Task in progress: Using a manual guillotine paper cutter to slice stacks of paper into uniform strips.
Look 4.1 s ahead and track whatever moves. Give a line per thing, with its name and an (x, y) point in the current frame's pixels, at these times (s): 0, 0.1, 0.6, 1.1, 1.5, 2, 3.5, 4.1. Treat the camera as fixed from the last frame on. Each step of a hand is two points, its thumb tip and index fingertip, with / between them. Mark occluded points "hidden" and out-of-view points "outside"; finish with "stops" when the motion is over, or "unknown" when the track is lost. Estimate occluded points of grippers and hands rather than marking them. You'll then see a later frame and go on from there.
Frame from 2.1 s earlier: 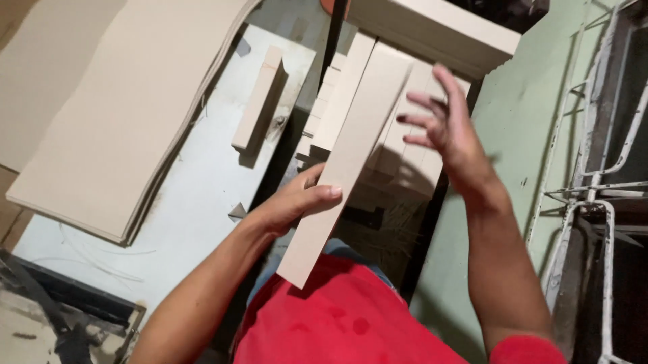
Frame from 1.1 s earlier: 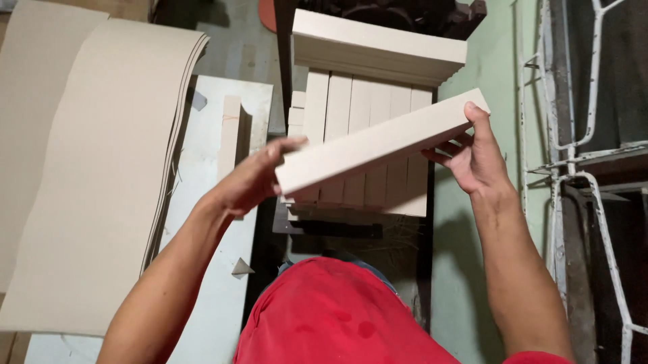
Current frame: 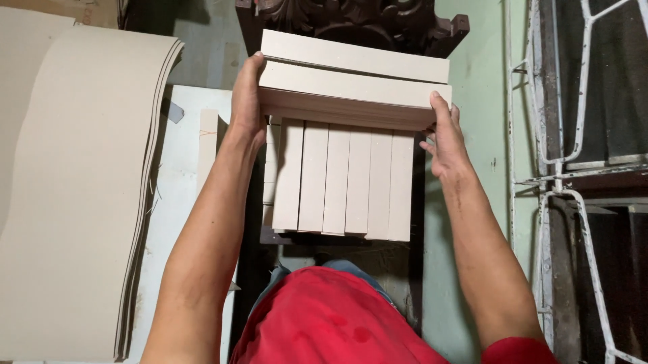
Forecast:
left hand: (259, 54)/(274, 59) (265, 57)/(276, 56) (264, 71)/(260, 65) (268, 65)/(261, 59) (269, 56)/(260, 46) (269, 59)/(261, 47) (250, 59)/(259, 44) (189, 207)/(208, 196)
right hand: (435, 95)/(450, 101) (434, 95)/(452, 106) (435, 99)/(450, 106) (435, 93)/(454, 101) (435, 91)/(447, 102) (436, 88)/(432, 95) (450, 77)/(434, 79) (447, 144)/(436, 144)

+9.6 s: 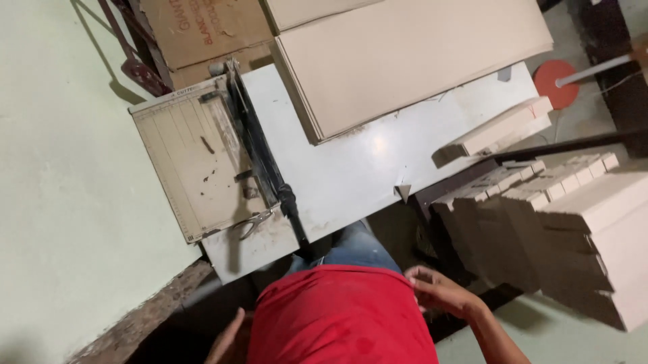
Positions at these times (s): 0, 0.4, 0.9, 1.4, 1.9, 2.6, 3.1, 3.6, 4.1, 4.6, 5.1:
large beige paper sheet: (415, 56) (415, 56) (415, 56) (424, 42) (427, 35) (432, 31) (440, 28) (441, 27) (416, 98) (400, 100) (383, 91)
right hand: (409, 276)/(410, 280) (409, 163)/(406, 163) (406, 88)/(411, 96) (400, 90)/(399, 100) (401, 92)/(393, 97) (400, 92)/(399, 95) (407, 86)/(399, 102) (441, 81)/(432, 89) (374, 151)/(378, 159) (348, 165)/(352, 177) (330, 158)/(328, 164)

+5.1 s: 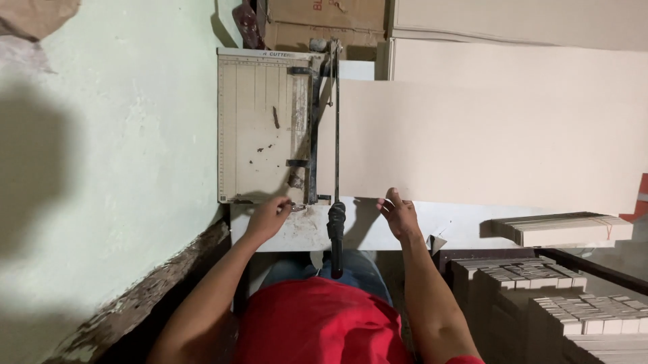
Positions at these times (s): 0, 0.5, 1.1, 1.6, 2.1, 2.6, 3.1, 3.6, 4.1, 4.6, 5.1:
large beige paper sheet: (476, 145) (467, 131) (465, 120) (465, 120) (472, 128) (486, 128) (472, 142) (466, 129) (473, 133) (473, 133) (485, 136)
guillotine cutter blade arm with black handle: (337, 167) (337, 167) (337, 167) (333, 153) (337, 165) (337, 165) (337, 165) (337, 165) (336, 152) (336, 158) (336, 167)
narrow beige paper strip: hidden hidden hidden (324, 124) (315, 148) (251, 116) stops
narrow beige paper strip: hidden hidden hidden hidden hidden hidden hidden hidden (327, 122) (327, 122) (310, 149)
left hand: (290, 205)/(288, 199) (321, 164)/(320, 131) (313, 169)/(315, 133) (311, 166)/(320, 131) (320, 187)/(311, 195) (275, 167)/(277, 160) (287, 174)/(289, 161) (319, 173)/(318, 134) (318, 176)/(322, 136) (321, 175)/(324, 136) (301, 201)/(296, 204)
right hand: (393, 188)/(388, 192) (391, 182)/(386, 185) (333, 202)/(349, 191) (319, 230)/(338, 206) (352, 133)/(347, 137) (383, 176)/(381, 183) (381, 189)/(382, 195) (364, 179)/(362, 196) (325, 230)/(338, 201) (322, 233)/(342, 203) (404, 183)/(390, 191)

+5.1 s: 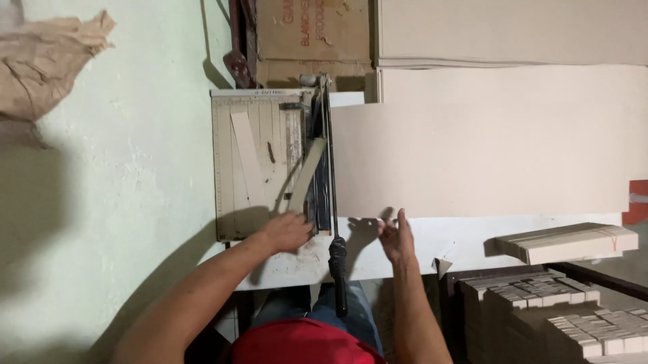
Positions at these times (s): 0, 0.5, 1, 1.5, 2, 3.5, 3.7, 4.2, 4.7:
large beige paper sheet: (478, 159) (461, 161) (461, 158) (461, 158) (471, 159) (461, 159) (461, 159) (464, 161) (444, 161)
guillotine cutter blade arm with black handle: (334, 200) (334, 200) (334, 200) (332, 185) (337, 199) (332, 180) (335, 184) (334, 198) (334, 198)
narrow beige paper strip: (306, 182) (245, 155) (247, 158) (247, 158) hidden hidden hidden hidden hidden
narrow beige paper strip: hidden hidden hidden (320, 159) (280, 161) (259, 160) (259, 160) hidden hidden
narrow beige paper strip: hidden hidden hidden hidden hidden (322, 154) (322, 154) (274, 164) (257, 159)
left hand: (301, 235)/(296, 238) (280, 204)/(289, 191) (317, 203)/(310, 166) (319, 203)/(318, 162) (303, 222)/(299, 222) (320, 205)/(318, 162) (320, 205)/(321, 165) (291, 225)/(290, 225) (324, 203)/(320, 165)
right hand: (402, 208)/(389, 217) (377, 215)/(377, 219) (347, 229)/(355, 223) (324, 265)/(341, 238) (400, 211)/(407, 221) (331, 264)/(336, 235) (326, 267)/(342, 236) (407, 210)/(404, 220) (380, 213)/(380, 221)

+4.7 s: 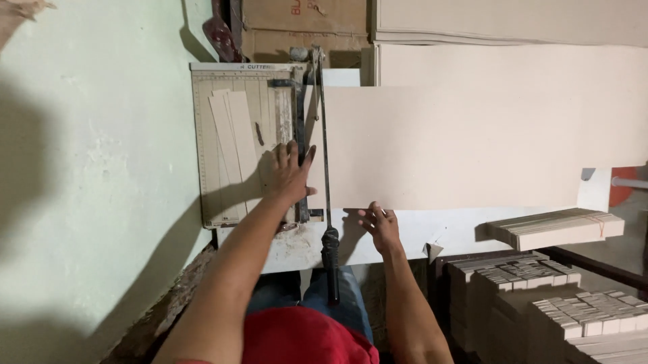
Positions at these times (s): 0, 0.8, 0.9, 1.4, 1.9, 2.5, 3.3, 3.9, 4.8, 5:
large beige paper sheet: (443, 148) (452, 147) (452, 147) (459, 151) (437, 145) (445, 143) (440, 155) (432, 139) (448, 145) (443, 156)
guillotine cutter blade arm with black handle: (327, 182) (327, 170) (325, 181) (328, 182) (328, 182) (322, 159) (328, 184) (325, 172) (328, 183) (328, 183)
narrow beige paper strip: hidden (314, 143) (314, 143) (252, 141) (249, 142) (249, 142) hidden hidden hidden hidden
narrow beige paper strip: hidden hidden hidden hidden hidden (313, 140) (252, 135) (251, 136) hidden hidden
narrow beige paper strip: hidden hidden hidden hidden hidden hidden hidden hidden (281, 143) (250, 136)
left hand: (316, 189)/(312, 150) (310, 191)/(312, 150) (315, 186)/(318, 157) (278, 192)/(274, 189) (315, 191)/(309, 151) (307, 191)/(308, 148) (284, 186)/(285, 179) (309, 191)/(310, 145) (297, 209)/(292, 210) (278, 191)/(278, 183)
right hand: (374, 200)/(373, 208) (315, 254)/(334, 223) (314, 253)/(339, 223) (401, 202)/(399, 211) (368, 199)/(365, 209) (326, 252)/(333, 221) (379, 206)/(377, 213) (319, 251)/(339, 217) (400, 196)/(396, 208) (397, 208)/(398, 220)

